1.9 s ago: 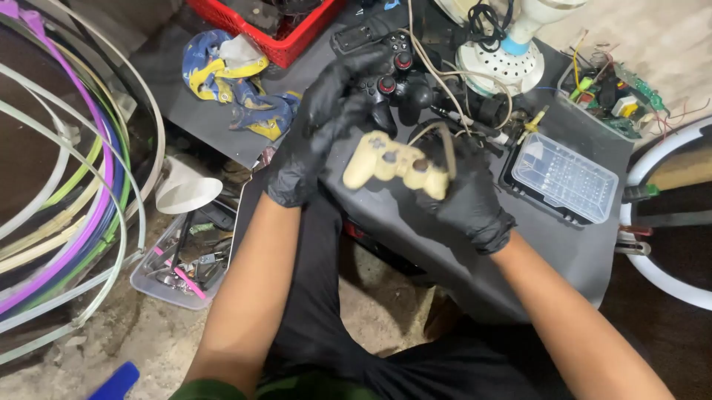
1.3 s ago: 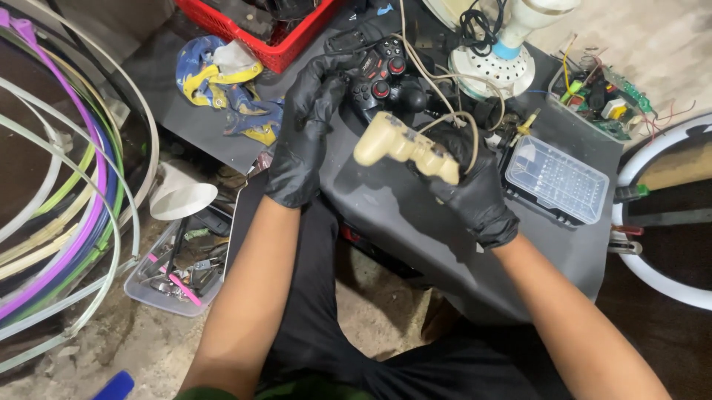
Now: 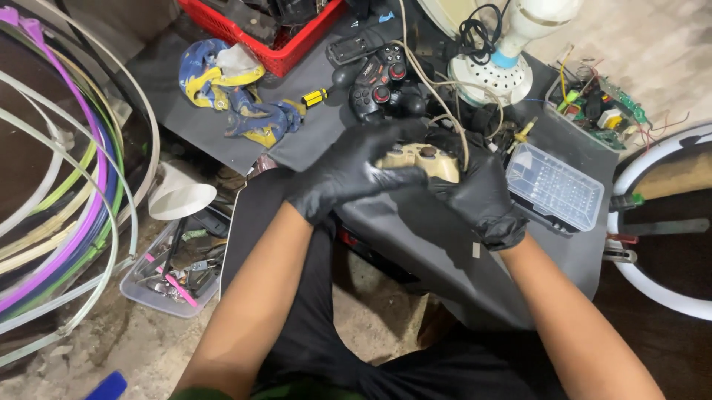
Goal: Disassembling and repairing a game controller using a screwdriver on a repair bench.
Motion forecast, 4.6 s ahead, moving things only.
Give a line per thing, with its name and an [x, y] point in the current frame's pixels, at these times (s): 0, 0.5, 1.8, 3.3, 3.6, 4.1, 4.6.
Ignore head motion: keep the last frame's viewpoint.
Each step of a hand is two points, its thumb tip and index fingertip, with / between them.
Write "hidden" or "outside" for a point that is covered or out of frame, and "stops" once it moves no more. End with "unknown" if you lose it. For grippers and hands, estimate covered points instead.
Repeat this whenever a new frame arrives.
cream wired game controller: [412, 159] [439, 153] [393, 116] [401, 125] [401, 124] [404, 127] [412, 136]
black and silver screwdriver: hidden hidden [543, 119] [468, 155] [467, 156] [458, 163] [455, 172]
left hand: [422, 177]/[427, 130] [420, 165]/[433, 129] [380, 127]/[397, 110] [404, 128]/[404, 110] [404, 126]/[403, 108] [417, 133]/[414, 110] [425, 151]/[424, 118]
right hand: [417, 162]/[423, 134] [426, 173]/[441, 116] [574, 140]/[558, 143] [497, 168]/[493, 161] [496, 169]/[492, 166] [474, 174]/[466, 175] [472, 183]/[468, 179]

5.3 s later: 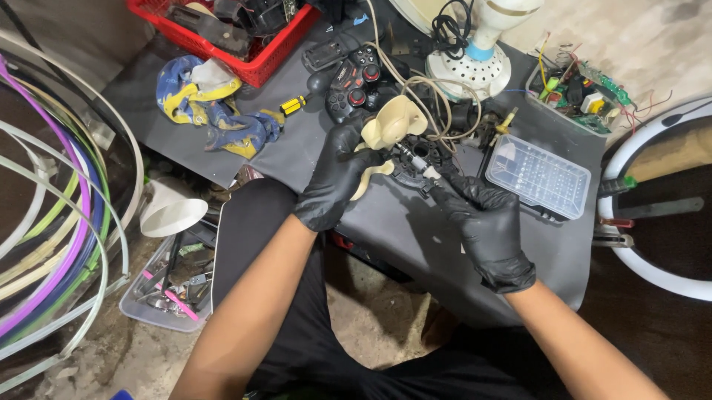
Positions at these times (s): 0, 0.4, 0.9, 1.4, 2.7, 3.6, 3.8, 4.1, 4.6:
right hand: [427, 184]/[437, 180] [438, 172]/[438, 179] [430, 183]/[446, 176] [432, 185]/[442, 187] [435, 183]/[442, 177] [440, 182]/[442, 189] [443, 181]/[438, 196] [438, 180]/[441, 167] [436, 186]/[438, 173]

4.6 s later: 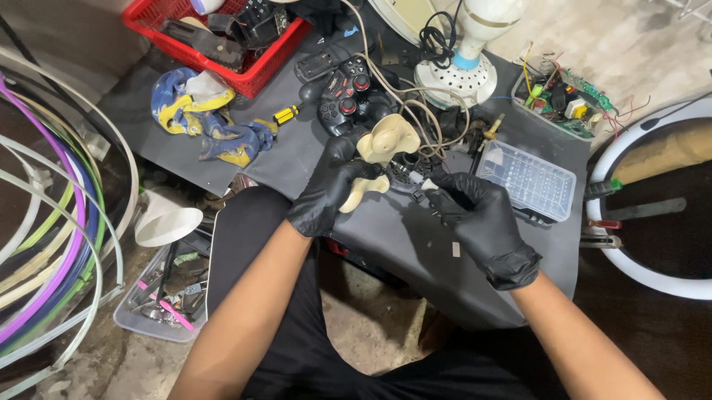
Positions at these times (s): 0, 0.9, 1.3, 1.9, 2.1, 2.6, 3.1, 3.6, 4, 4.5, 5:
black and silver screwdriver: [427, 184] [424, 187] [422, 187] [425, 186] [424, 186] [433, 181] [441, 175] [433, 181] [433, 182] [432, 186] [427, 190]
left hand: [390, 169]/[394, 141] [388, 167]/[392, 138] [382, 169]/[388, 140] [385, 171]/[390, 138] [387, 171]/[392, 138] [380, 160]/[381, 132] [380, 155]/[382, 128] [389, 158]/[388, 122] [383, 154]/[382, 121] [391, 166]/[389, 132] [393, 170]/[394, 127]
right hand: [426, 191]/[427, 178] [428, 188]/[430, 208] [420, 195]/[426, 182] [422, 195]/[425, 185] [432, 202]/[425, 190] [437, 191]/[435, 180] [438, 179]/[444, 163] [438, 186]/[439, 168] [439, 192]/[437, 172] [444, 199]/[439, 181] [439, 213]/[434, 198]

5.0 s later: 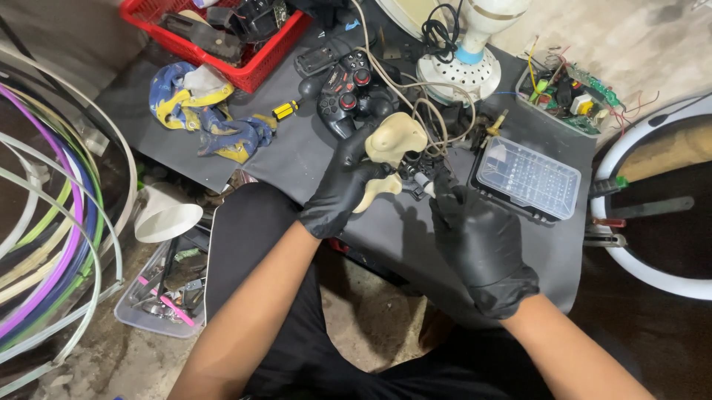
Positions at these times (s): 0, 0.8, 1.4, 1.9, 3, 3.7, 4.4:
right hand: [441, 211]/[436, 195] [432, 196]/[429, 211] [434, 210]/[437, 202] [429, 193]/[432, 189] [428, 195]/[435, 181] [430, 192]/[434, 176] [435, 196]/[437, 194]

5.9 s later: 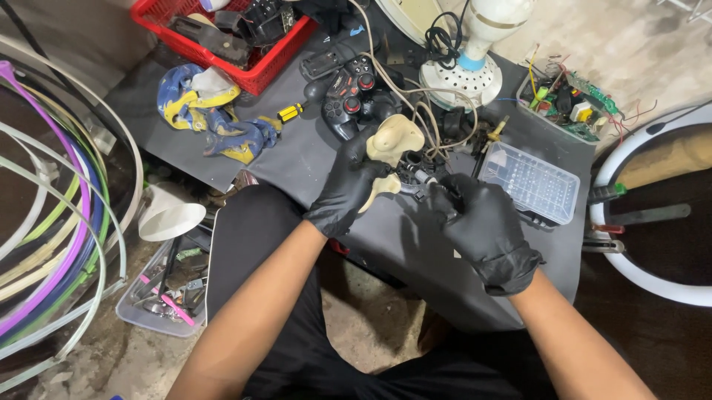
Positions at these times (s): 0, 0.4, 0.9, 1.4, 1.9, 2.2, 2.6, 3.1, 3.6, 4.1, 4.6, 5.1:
cream wired game controller: [387, 153] [391, 146] [390, 112] [392, 124] [394, 136] [394, 133] [391, 132] [396, 138] [396, 140] [388, 128] stops
black and silver screwdriver: [431, 182] [436, 176] [469, 153] [451, 157] [449, 158] [448, 159] [453, 157] [449, 164] [437, 161] [437, 151] [439, 163] [441, 168]
left hand: [394, 168]/[398, 126] [393, 163]/[402, 121] [404, 117]/[409, 92] [369, 113]/[351, 88] [382, 124]/[397, 126] [382, 117]/[394, 121] [379, 108]/[392, 115] [385, 121]/[401, 120] [411, 120]/[408, 116] [401, 129]/[400, 118] [400, 134]/[401, 121] [401, 137]/[404, 104]
right hand: [434, 194]/[437, 189] [440, 188]/[441, 171] [467, 164]/[472, 172] [458, 165]/[449, 174] [457, 163]/[464, 188] [457, 167]/[457, 164] [453, 168]/[454, 161] [413, 175]/[426, 168] [406, 167]/[421, 173] [441, 166]/[440, 147] [444, 171]/[437, 154] [455, 185]/[449, 158]

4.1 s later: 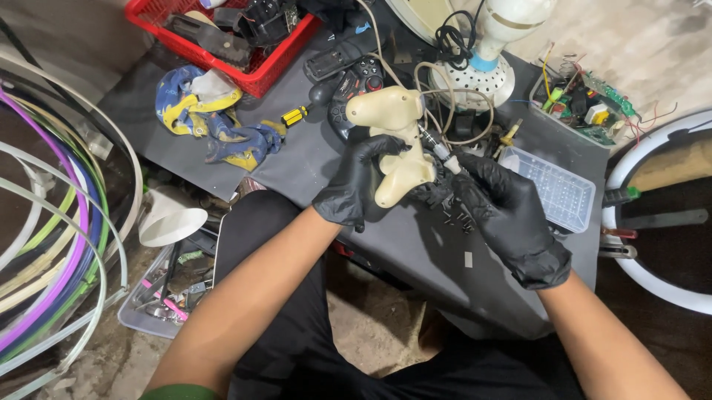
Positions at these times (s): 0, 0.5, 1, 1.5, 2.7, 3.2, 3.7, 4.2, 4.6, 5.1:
cream wired game controller: [400, 140] [400, 141] [403, 142] [406, 145] [419, 158] stops
black and silver screwdriver: [452, 163] [454, 177] [456, 180] [456, 184] [459, 197] [462, 195] [464, 191] stops
left hand: [415, 141]/[414, 129] [414, 146]/[414, 132] [415, 150]/[417, 114] [411, 151]/[408, 112] [428, 169]/[432, 132] [429, 169]/[434, 133] [421, 164]/[425, 125] stops
right hand: [456, 179]/[455, 159] [460, 186]/[452, 167] [470, 198]/[463, 170] [470, 207]/[465, 171] [465, 210]/[466, 206] [472, 213]/[478, 208] [467, 207]/[476, 192] [464, 204]/[467, 195] [467, 207]/[471, 206] [461, 201]/[464, 193]

